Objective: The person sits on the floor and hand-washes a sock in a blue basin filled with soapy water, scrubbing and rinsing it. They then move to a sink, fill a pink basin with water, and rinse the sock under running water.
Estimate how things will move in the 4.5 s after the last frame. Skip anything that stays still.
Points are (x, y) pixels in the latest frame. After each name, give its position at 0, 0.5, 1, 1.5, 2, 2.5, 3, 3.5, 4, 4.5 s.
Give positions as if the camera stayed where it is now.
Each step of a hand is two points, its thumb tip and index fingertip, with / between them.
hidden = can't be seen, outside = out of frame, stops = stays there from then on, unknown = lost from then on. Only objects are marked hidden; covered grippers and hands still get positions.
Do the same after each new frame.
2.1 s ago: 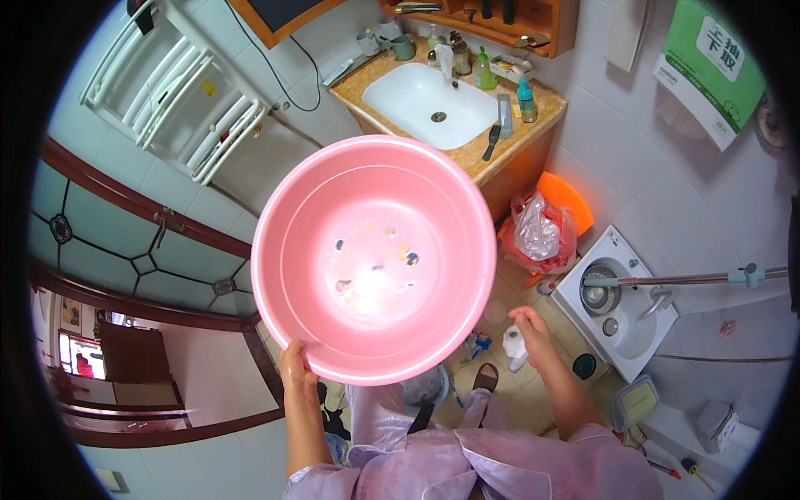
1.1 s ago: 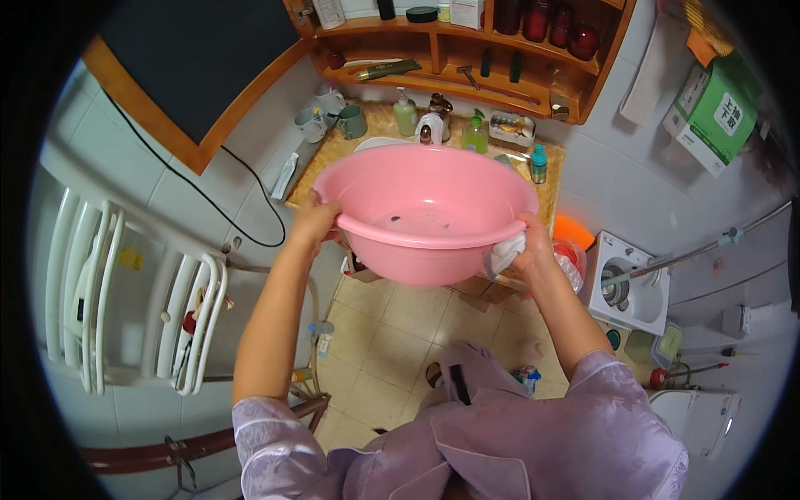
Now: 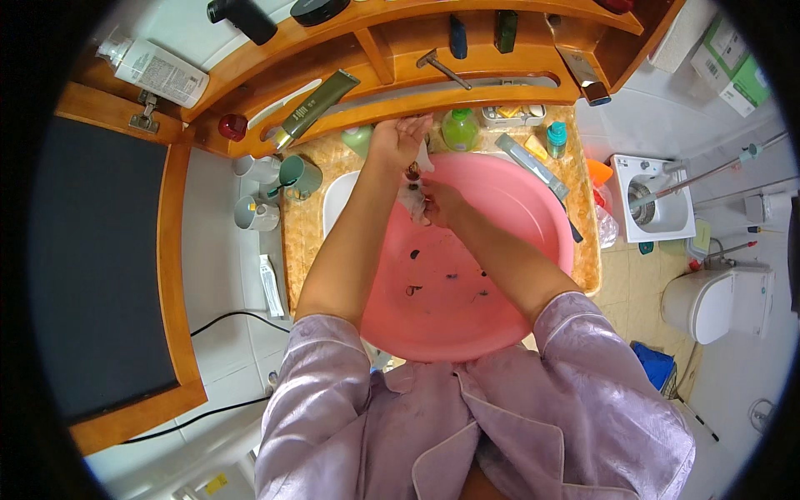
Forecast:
white sock: (414, 204) (434, 205) (450, 215) (453, 208) (447, 206) (441, 204) (434, 203) (422, 219) (455, 193) (449, 213)
left hand: (399, 109)/(412, 105) (425, 185)/(429, 187) (450, 182)/(455, 183) (449, 177)/(453, 179) (438, 187)/(444, 189) (444, 191)/(449, 193) (432, 190)/(435, 193) (425, 188)/(431, 193) (452, 186)/(456, 193) (451, 190)/(458, 194)
right hand: (422, 187)/(415, 181) (428, 187)/(428, 184) (434, 177)/(445, 172) (440, 171)/(445, 173) (424, 190)/(423, 195) (442, 188)/(437, 198) (428, 186)/(419, 186) (412, 202)/(415, 203) (454, 164)/(450, 180) (437, 185)/(443, 192)

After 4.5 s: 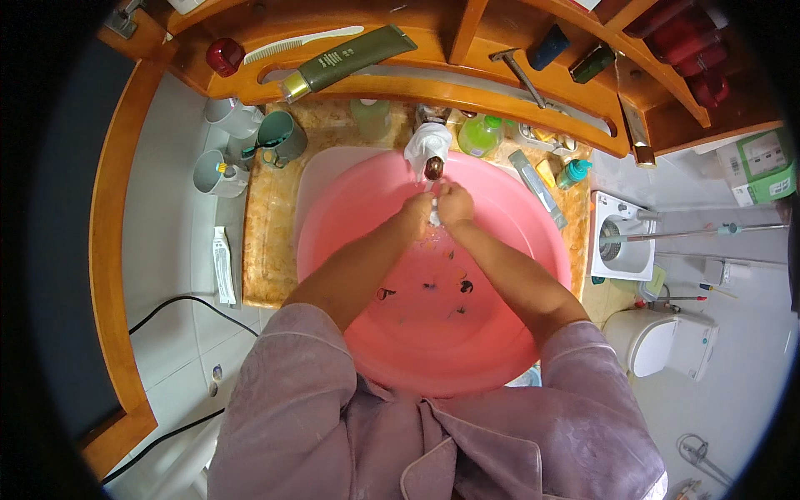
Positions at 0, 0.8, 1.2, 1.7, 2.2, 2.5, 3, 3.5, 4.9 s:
pink plastic basin: (432, 272) (432, 272) (432, 272) (432, 272) (443, 274) (452, 311) (475, 339) (474, 339) (477, 353)
white sock: (434, 212) (429, 205) (430, 199) (404, 213) (486, 297) (547, 362) (553, 408) (537, 426) (543, 420)
bronze faucet handle: (431, 114) (431, 114) (438, 112) (460, 119) stops
left hand: (437, 186)/(444, 193) (434, 187)/(436, 189) (433, 187)/(431, 186) (420, 184)/(417, 193) (467, 279)/(461, 288) (555, 366)/(556, 355) (505, 356)/(504, 329) (508, 301)/(502, 277) (474, 405)/(483, 389)
right hand: (435, 182)/(437, 190) (467, 179)/(472, 178) (453, 128)/(455, 108) (468, 157)/(468, 132) (555, 313)/(569, 279) (557, 371)/(580, 346) (563, 405)/(557, 399) (539, 421)/(539, 418) (547, 417)/(546, 412)

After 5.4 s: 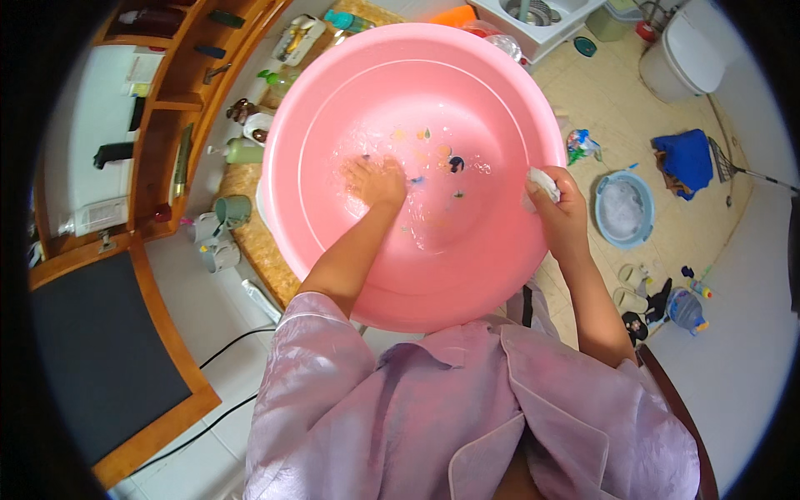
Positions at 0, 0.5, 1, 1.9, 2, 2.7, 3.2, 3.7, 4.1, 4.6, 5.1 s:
pink plastic basin: (414, 177) (414, 172) (408, 181) (401, 170) (409, 165) (403, 168) (382, 188) (396, 176) (405, 172) (399, 169) (412, 174)
white sock: (541, 187) (542, 181) (536, 178) (528, 167) (536, 161) (531, 169) (502, 176) (517, 172) (531, 177) (512, 161) (534, 157)
left hand: (388, 159)/(357, 156) (512, 203)/(517, 190) (313, 189)/(312, 154) (434, 59)/(395, 52) (508, 93)/(470, 79) (347, 135)/(327, 107) (395, 126)/(368, 131) (422, 217)/(400, 189) (388, 122)/(357, 130) (455, 252)/(463, 232) (327, 133)/(335, 99)
right hand: (529, 184)/(531, 178) (539, 171)/(541, 162) (532, 167)/(547, 136) (523, 158)/(538, 122) (533, 154)/(549, 121) (532, 153)/(546, 124) (500, 163)/(510, 127) (520, 159)/(533, 129) (531, 165)/(542, 133) (516, 145)/(526, 114) (534, 143)/(543, 112)

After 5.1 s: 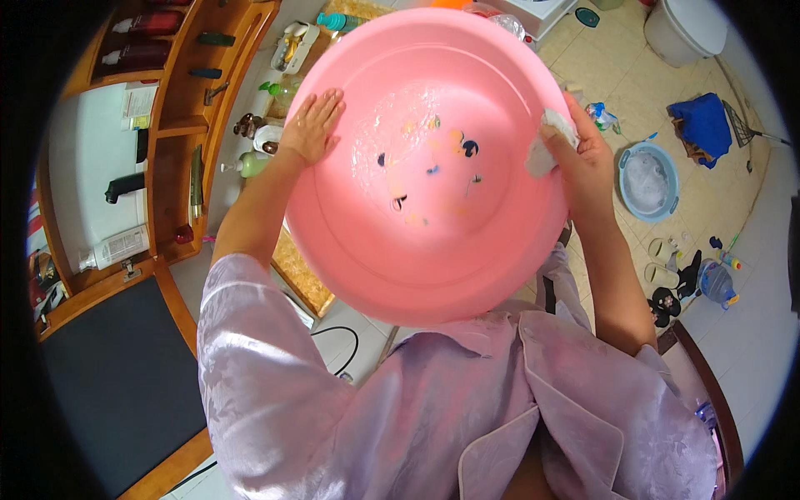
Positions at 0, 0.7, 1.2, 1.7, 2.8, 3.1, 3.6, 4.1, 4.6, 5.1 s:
pink plastic basin: (430, 167) (422, 167) (434, 168) (428, 172) (425, 169) (420, 173) (472, 165) (511, 151) (652, 82) outside
white sock: (550, 141) (541, 161) (542, 160) (540, 162) (548, 171) (541, 181) (583, 185) (636, 221) (734, 134) outside
left hand: (339, 135)/(342, 101) (445, 56)/(458, 57) (450, 87)/(424, 96) (437, 280)/(429, 258) (400, 160)/(367, 156) (489, 141)/(474, 117) (374, 216)/(369, 185) (353, 108)/(344, 74) (482, 81)/(450, 69) (498, 100)/(453, 81)
right hand: (548, 126)/(554, 92) (545, 146)/(551, 110) (544, 144)/(548, 109) (544, 146)/(551, 115) (545, 159)/(544, 135) (538, 169)/(538, 153) (589, 181)/(581, 155) (649, 216)/(647, 189) (742, 127)/(741, 115) unknown

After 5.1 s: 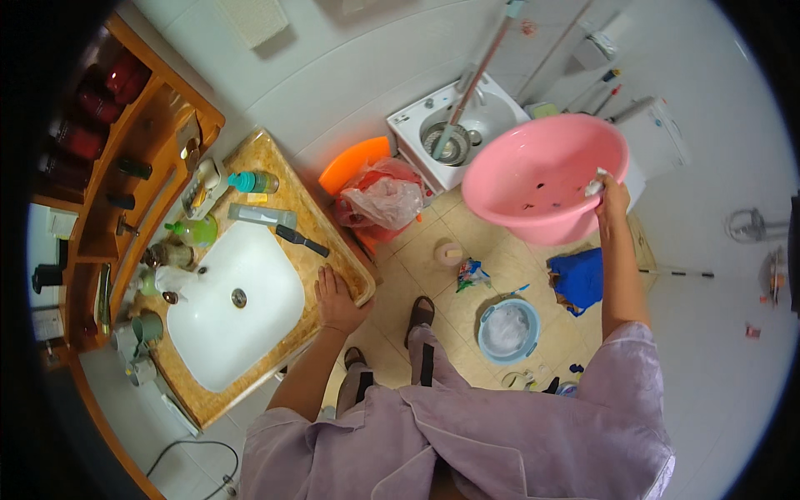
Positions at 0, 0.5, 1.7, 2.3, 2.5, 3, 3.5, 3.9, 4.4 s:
pink plastic basin: (545, 177) (518, 109) (456, 240) (232, 367) (230, 366) (223, 368) stops
white sock: (595, 184) (534, 91) (596, 303) (290, 373) (282, 371) (271, 379) stops
bronze faucet handle: (152, 255) (152, 255) (152, 255) (150, 258) hidden hidden hidden (143, 274) (143, 274)
left hand: (370, 300)/(335, 272) (373, 306)/(337, 275) (197, 301)/(209, 293) (131, 262)/(151, 235) (126, 269)/(134, 241) (143, 238)/(144, 229) (137, 240)/(138, 234) (141, 243)/(144, 250) (141, 244)/(141, 249)
right hand: (600, 174)/(600, 171) (531, 88)/(539, 94) (603, 299)/(599, 272) (285, 368)/(283, 349) (278, 367)/(278, 351) (270, 375)/(269, 359) stops

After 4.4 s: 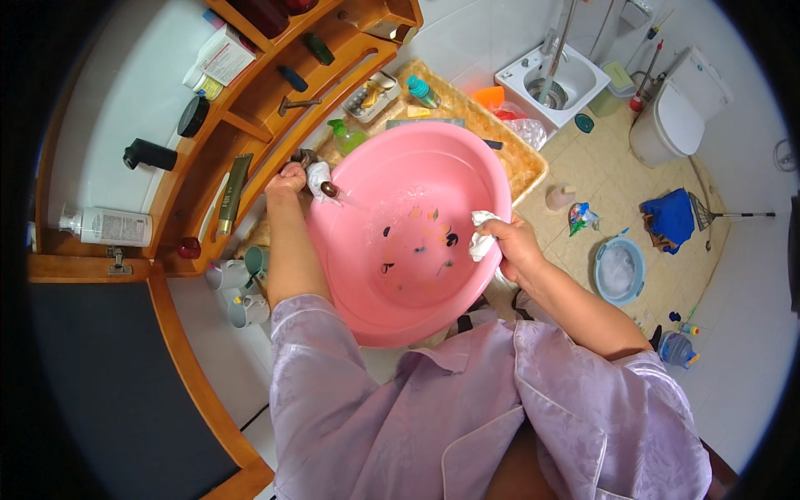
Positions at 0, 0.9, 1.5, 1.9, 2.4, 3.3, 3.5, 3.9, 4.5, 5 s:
pink plastic basin: (410, 234) (416, 234) (407, 236) (412, 238) (407, 241) (430, 250) stops
white sock: (482, 235) (482, 239) (477, 236) (482, 254) (474, 249) (512, 270) stops
left hand: (276, 160)/(279, 162) (320, 157)/(307, 172) (283, 162)/(292, 170) (278, 162)/(286, 167) (291, 173)/(281, 176) (323, 177)/(319, 173) (327, 176)/(324, 178) stops
right hand: (483, 226)/(479, 216) (483, 231)/(480, 222) (477, 230)/(473, 217) (482, 248)/(477, 234) (478, 242)/(474, 233) (514, 264)/(509, 251) (512, 260)/(507, 249) (515, 261)/(511, 240) (512, 262)/(505, 244) (511, 262)/(504, 245)

